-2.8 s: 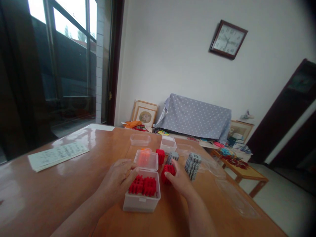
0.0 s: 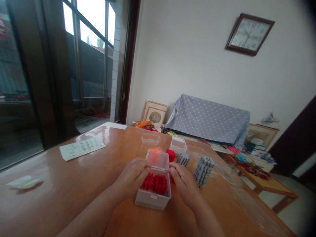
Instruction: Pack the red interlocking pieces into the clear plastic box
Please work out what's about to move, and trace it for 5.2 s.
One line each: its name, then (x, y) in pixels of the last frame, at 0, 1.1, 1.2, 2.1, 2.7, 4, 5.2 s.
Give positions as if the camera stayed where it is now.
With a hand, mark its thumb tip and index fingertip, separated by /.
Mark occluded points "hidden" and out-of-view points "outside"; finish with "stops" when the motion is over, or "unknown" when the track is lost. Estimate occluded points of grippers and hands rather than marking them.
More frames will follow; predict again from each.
red interlocking piece: hidden (178, 170) (178, 170) (178, 170) (179, 171) (173, 167) (160, 178)
left hand: (147, 169)/(151, 171) (142, 156)/(140, 163) (142, 156)/(141, 163) (143, 157)/(143, 163) (143, 156)/(142, 164) (150, 163)/(148, 168) (146, 164)/(146, 163)
right hand: (172, 169)/(167, 165) (189, 168)/(188, 163) (188, 170)/(187, 162) (182, 165)/(182, 161) (177, 174)/(183, 164) (169, 173)/(176, 160) (153, 183)/(155, 171)

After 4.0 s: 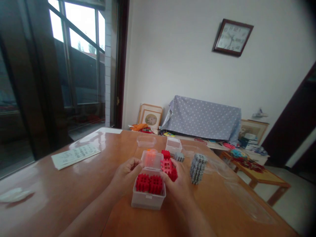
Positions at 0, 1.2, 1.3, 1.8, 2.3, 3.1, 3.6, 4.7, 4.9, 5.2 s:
red interlocking piece: (167, 167) (155, 178) (154, 179) (152, 181) (153, 185) (155, 186) (156, 186) hidden hidden hidden
left hand: (144, 165)/(142, 169) (140, 166)/(140, 165) (138, 166)/(140, 167) (137, 171)/(141, 171) (136, 173)/(141, 174) (140, 176)/(145, 180) (145, 175)/(144, 181) (143, 166)/(142, 169) stops
right hand: (163, 173)/(170, 160) (148, 184)/(149, 172) (147, 185)/(149, 173) (143, 186)/(143, 173) (148, 184)/(146, 185) (149, 181)/(149, 189) (163, 169)/(160, 176) (174, 177)/(175, 166) stops

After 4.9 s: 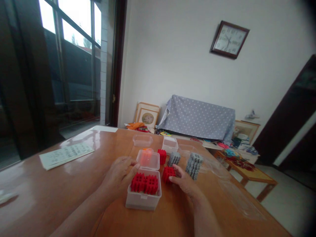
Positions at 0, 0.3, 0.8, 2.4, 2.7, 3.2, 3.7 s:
red interlocking piece: (169, 170) (169, 170) (169, 171) (157, 180) (153, 184) stops
left hand: (138, 166)/(137, 169) (138, 165)/(137, 169) (139, 166)/(138, 169) (143, 175)/(146, 183) (144, 177)/(150, 180) (145, 179)/(156, 176) (148, 180)/(154, 184)
right hand: (170, 177)/(171, 165) (170, 178)/(170, 166) (170, 177)/(170, 167) (156, 181)/(154, 175) (156, 179)/(152, 184) (155, 178)/(151, 175) (174, 163)/(169, 163)

